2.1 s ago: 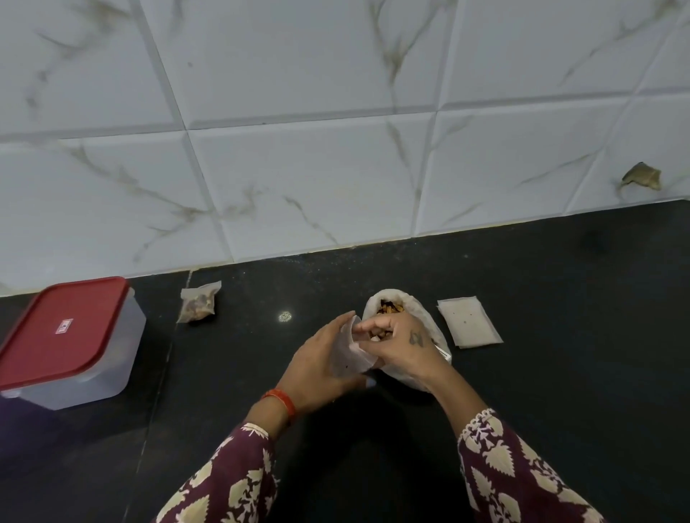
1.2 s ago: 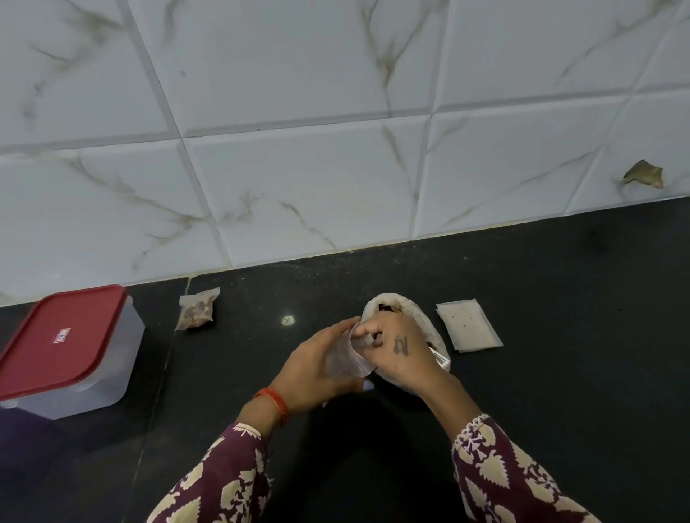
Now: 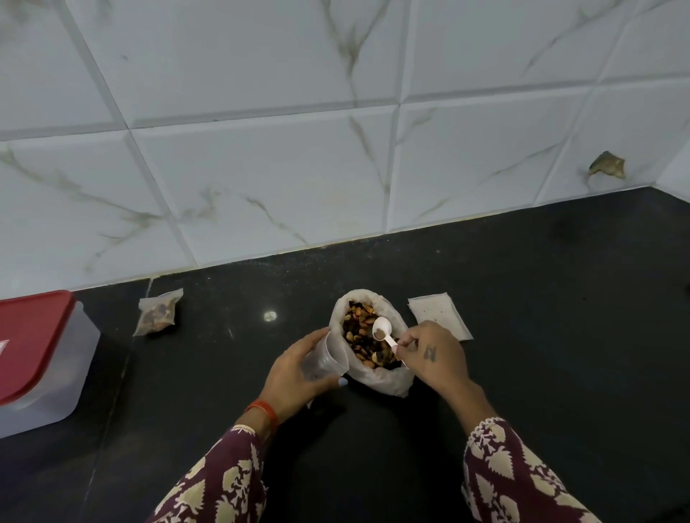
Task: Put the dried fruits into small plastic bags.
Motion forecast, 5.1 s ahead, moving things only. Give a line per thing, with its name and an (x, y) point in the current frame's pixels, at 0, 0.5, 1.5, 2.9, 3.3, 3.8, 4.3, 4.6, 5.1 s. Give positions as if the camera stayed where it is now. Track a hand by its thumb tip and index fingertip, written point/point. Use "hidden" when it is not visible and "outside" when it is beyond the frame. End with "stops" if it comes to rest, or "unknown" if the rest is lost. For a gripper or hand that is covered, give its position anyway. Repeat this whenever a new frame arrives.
small translucent plastic bag: (325, 359) (328, 358) (339, 360) (330, 345) (328, 350) (329, 350) (331, 356) stops
white plastic measuring spoon: (388, 338) (377, 337) (380, 335) (354, 335) (353, 336) (391, 319) (367, 330) (388, 320) (365, 327)
left hand: (346, 381)/(329, 324) (347, 379)/(330, 329) (359, 377)/(340, 327) (357, 354)/(341, 315) (357, 356)/(340, 317) (352, 365)/(332, 322) (353, 373)/(335, 327) (357, 374)/(338, 327) (362, 377)/(341, 326)
right hand: (395, 345)/(394, 344) (390, 338)/(383, 333) (384, 332)/(381, 335) (368, 339)/(360, 332) (379, 335)/(367, 330) (401, 330)/(399, 319) (388, 337)/(375, 334) (401, 320)/(391, 318) (380, 326)/(365, 318)

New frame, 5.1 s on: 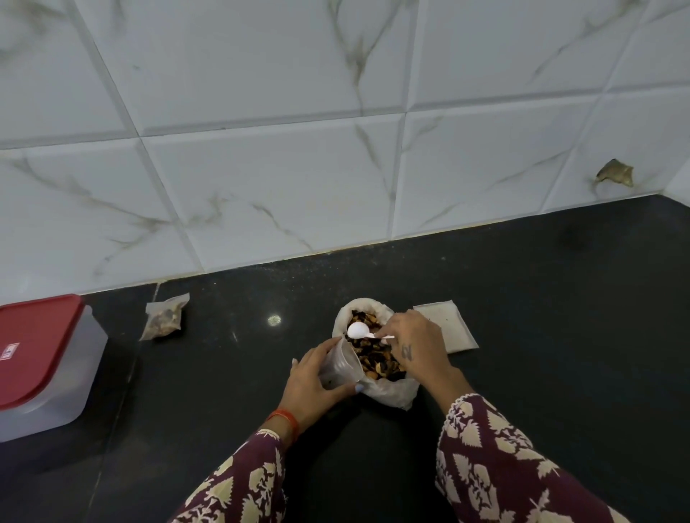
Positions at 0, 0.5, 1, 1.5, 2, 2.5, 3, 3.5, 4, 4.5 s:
white plastic measuring spoon: (370, 334) (385, 342) (384, 341) (390, 328) (354, 349) (364, 339) (369, 331) (395, 338) (394, 343) (394, 348)
left hand: (366, 386)/(346, 334) (366, 382)/(345, 335) (369, 382)/(349, 335) (361, 371)/(342, 330) (357, 370)/(341, 332) (358, 370)/(342, 332) (355, 374)/(335, 332) (359, 380)/(340, 334) stops
right hand: (385, 333)/(370, 325) (394, 347)/(386, 340) (397, 343)/(392, 340) (408, 336)/(401, 329) (376, 354)/(365, 349) (382, 351)/(377, 338) (382, 328)/(372, 323) (409, 337)/(399, 336) (398, 336)/(390, 331) (404, 347)/(395, 346)

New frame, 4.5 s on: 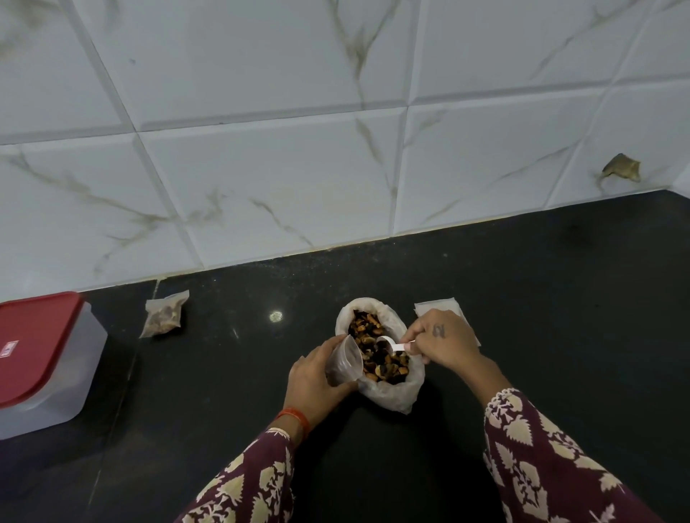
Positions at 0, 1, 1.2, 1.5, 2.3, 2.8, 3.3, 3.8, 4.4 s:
small translucent plastic bag: (345, 363) (346, 362) (346, 361) (343, 360) (331, 357) (329, 364) stops
white plastic measuring spoon: (395, 346) (388, 347) (382, 347) (384, 344) (360, 344) (349, 361) (352, 350) (383, 332) (389, 354)
left hand: (362, 382)/(345, 330) (366, 376)/(346, 329) (367, 376)/(349, 328) (367, 379)/(348, 330) (360, 372)/(341, 335) (358, 374)/(340, 341) stops
right hand: (405, 345)/(396, 344) (403, 351)/(395, 346) (397, 350)/(389, 346) (399, 350)/(391, 345) (377, 347)/(371, 338) (368, 349)/(364, 354) (374, 353)/(365, 343) (397, 339)/(395, 332) (368, 347)/(377, 332)

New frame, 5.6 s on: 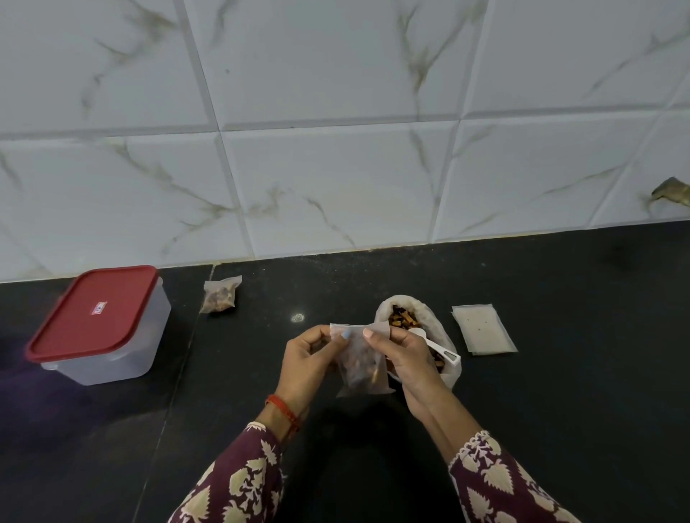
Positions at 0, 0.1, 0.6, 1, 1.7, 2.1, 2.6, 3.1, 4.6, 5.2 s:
small translucent plastic bag: (361, 359) (360, 359) (359, 355) (360, 355) (360, 358) (360, 356) (357, 359) (355, 363) (340, 360) (276, 387)
left hand: (345, 334)/(353, 333) (346, 335)/(352, 334) (343, 335)/(350, 330) (343, 335)/(351, 330) (345, 331)/(352, 330) (345, 329)/(352, 329) (342, 330)/(347, 331) (344, 335)/(350, 337) (314, 333)/(328, 336) (246, 357)/(267, 366)
right hand: (363, 332)/(359, 332) (362, 332)/(357, 333) (360, 329)/(355, 332) (360, 326)/(354, 331) (359, 330)/(353, 329) (359, 328)/(356, 326) (356, 329)/(352, 329) (358, 334)/(353, 336) (369, 334)/(354, 330) (305, 351)/(291, 360)

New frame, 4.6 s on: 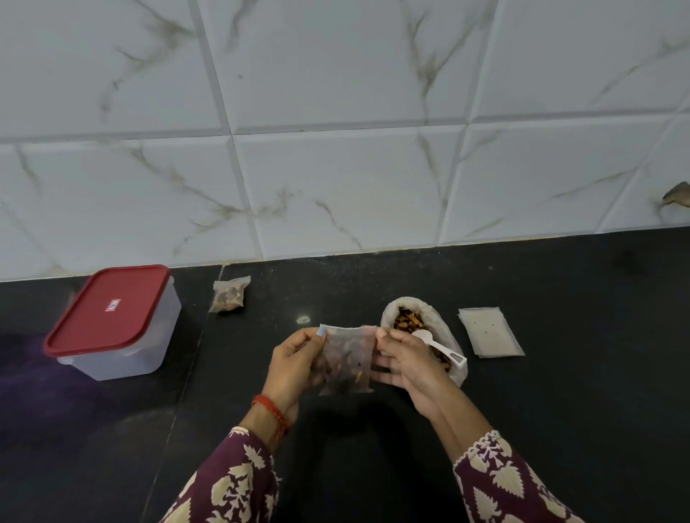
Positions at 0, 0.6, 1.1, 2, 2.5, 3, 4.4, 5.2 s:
small translucent plastic bag: (347, 359) (287, 387) (233, 325) (221, 309) (220, 306) (223, 312) stops
small translucent plastic bag: (491, 332) (491, 332) (491, 332) (491, 332) (491, 332) (491, 332) (481, 304) (370, 351)
left hand: (322, 332)/(336, 336) (255, 354)/(275, 365) (191, 284)/(220, 304) (226, 304)/(220, 306) (253, 312)/(233, 305) (433, 311)/(412, 278) (484, 299)/(455, 276) (400, 354)/(363, 313)
right hand: (376, 334)/(361, 330) (312, 350)/(299, 359) (244, 284)/(235, 306) (278, 287)/(273, 298) (320, 299)/(309, 305) (450, 284)/(442, 281) (488, 309)/(501, 285) (398, 338)/(392, 320)

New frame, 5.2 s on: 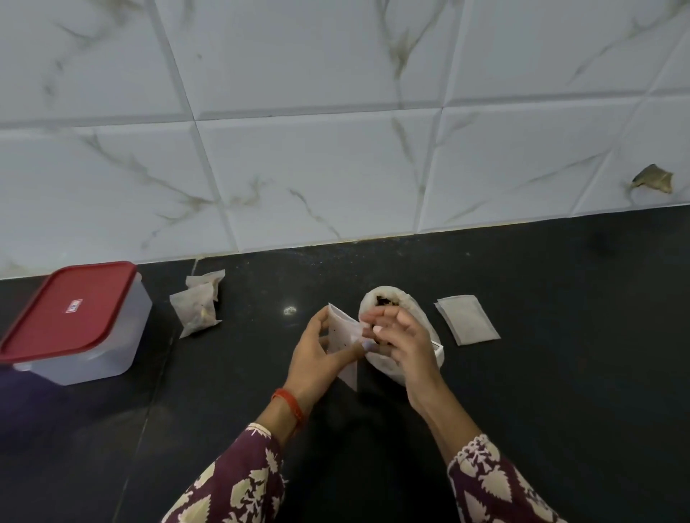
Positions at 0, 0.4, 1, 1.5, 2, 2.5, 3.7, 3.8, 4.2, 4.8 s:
white plastic measuring spoon: (436, 346) (436, 346) (436, 346) (424, 340) (412, 334) (391, 335) (400, 334) (407, 334) (411, 330) (395, 331)
small translucent plastic bag: (345, 343) (342, 345) (339, 344) (342, 351) (353, 354) (351, 357) (361, 355) stops
left hand: (374, 345)/(338, 305) (365, 368)/(344, 304) (365, 365)/(352, 306) (366, 374)/(353, 319) (377, 369)/(358, 323) (373, 365)/(357, 327) (381, 366)/(361, 325) stops
right hand: (372, 330)/(365, 312) (354, 331)/(348, 327) (346, 342)/(338, 339) (361, 336)/(356, 323) (425, 339)/(420, 333) (408, 340)/(401, 336) (411, 333)/(403, 328) (423, 329)/(412, 325) (420, 326)/(412, 323) (404, 328)/(400, 325)

